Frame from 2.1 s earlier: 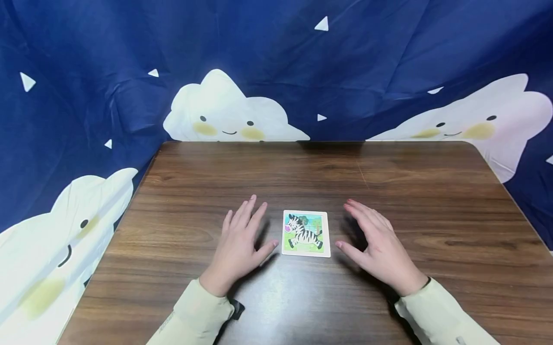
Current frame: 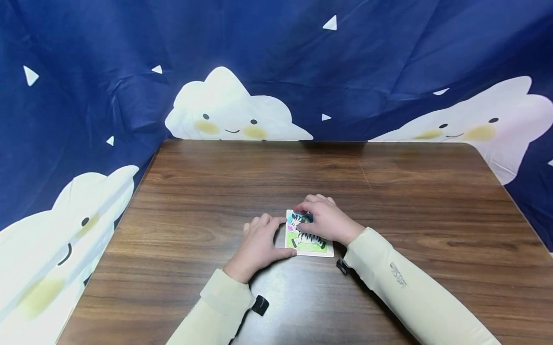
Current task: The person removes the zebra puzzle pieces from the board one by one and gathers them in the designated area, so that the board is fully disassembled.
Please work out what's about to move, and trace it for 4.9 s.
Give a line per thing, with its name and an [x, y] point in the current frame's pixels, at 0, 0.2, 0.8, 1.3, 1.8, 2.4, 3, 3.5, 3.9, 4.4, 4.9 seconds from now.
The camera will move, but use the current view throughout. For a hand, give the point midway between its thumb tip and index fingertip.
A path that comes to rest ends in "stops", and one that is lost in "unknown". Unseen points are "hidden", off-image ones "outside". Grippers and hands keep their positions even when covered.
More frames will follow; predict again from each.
blue zebra-head puzzle piece: [296, 218] [296, 218] [296, 218] [296, 218] [296, 218] [295, 218] [295, 217] [300, 214] [316, 211] [341, 208] [360, 205]
right hand: [302, 220] [302, 221] [302, 219] [303, 218] [304, 218] [303, 216] [305, 214] [310, 210] [325, 207] [352, 205] [369, 202]

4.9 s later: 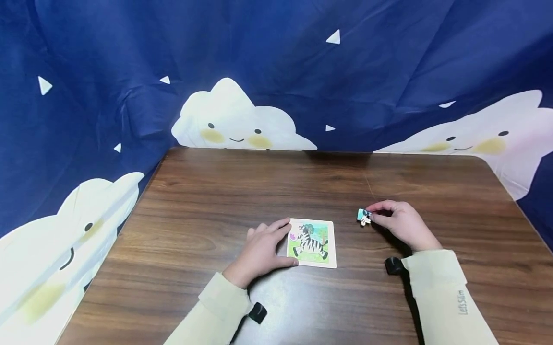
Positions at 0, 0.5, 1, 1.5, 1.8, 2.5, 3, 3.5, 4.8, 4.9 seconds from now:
right hand: [373, 214] [379, 208] [378, 208] [379, 205] [375, 203] [338, 218] [323, 224] [319, 231] [312, 232] [312, 232]

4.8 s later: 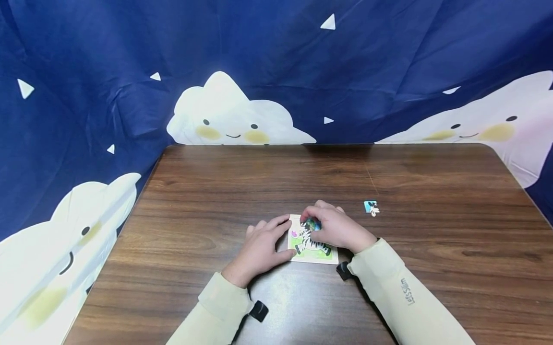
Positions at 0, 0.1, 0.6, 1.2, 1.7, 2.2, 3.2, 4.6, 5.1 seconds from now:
teal puzzle piece with dark tree: [312, 224] [313, 224] [312, 224] [311, 226] [310, 228] [310, 228] [321, 225] [366, 210] [378, 208]
right hand: [313, 229] [313, 229] [313, 225] [319, 227] [327, 230] [327, 230] [339, 224] [381, 210] [392, 208]

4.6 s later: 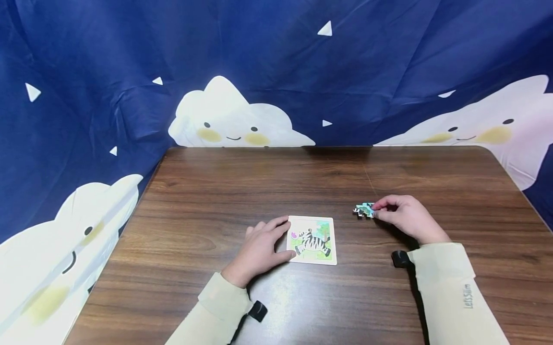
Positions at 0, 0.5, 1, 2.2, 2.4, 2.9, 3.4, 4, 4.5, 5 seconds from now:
teal puzzle piece with dark tree: [364, 211] [376, 210] [386, 208] [398, 209] stops
right hand: [379, 212] [390, 209] [401, 208] [412, 204] [413, 204] [409, 208] [410, 209] [401, 203] [382, 205] [359, 212]

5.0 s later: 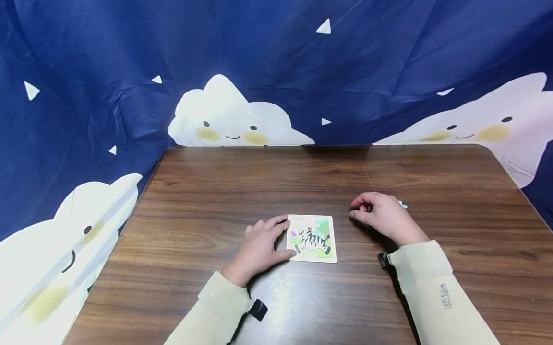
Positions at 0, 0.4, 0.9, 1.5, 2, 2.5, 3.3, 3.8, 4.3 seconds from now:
right hand: [358, 211] [340, 220] [325, 229] [324, 231] [326, 230] [324, 231] [327, 231] [326, 231] [325, 225]

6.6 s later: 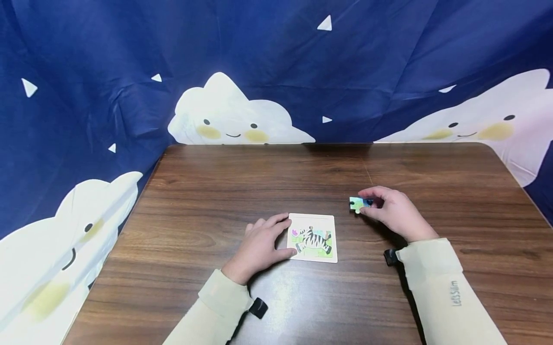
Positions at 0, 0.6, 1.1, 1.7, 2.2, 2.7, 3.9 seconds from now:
blue and light green puzzle piece: [357, 204] [385, 198] [403, 198] [424, 201] [425, 204] [425, 204] hidden
right hand: [366, 203] [395, 198] [412, 197] [433, 200] [437, 201] [435, 203] [411, 192]

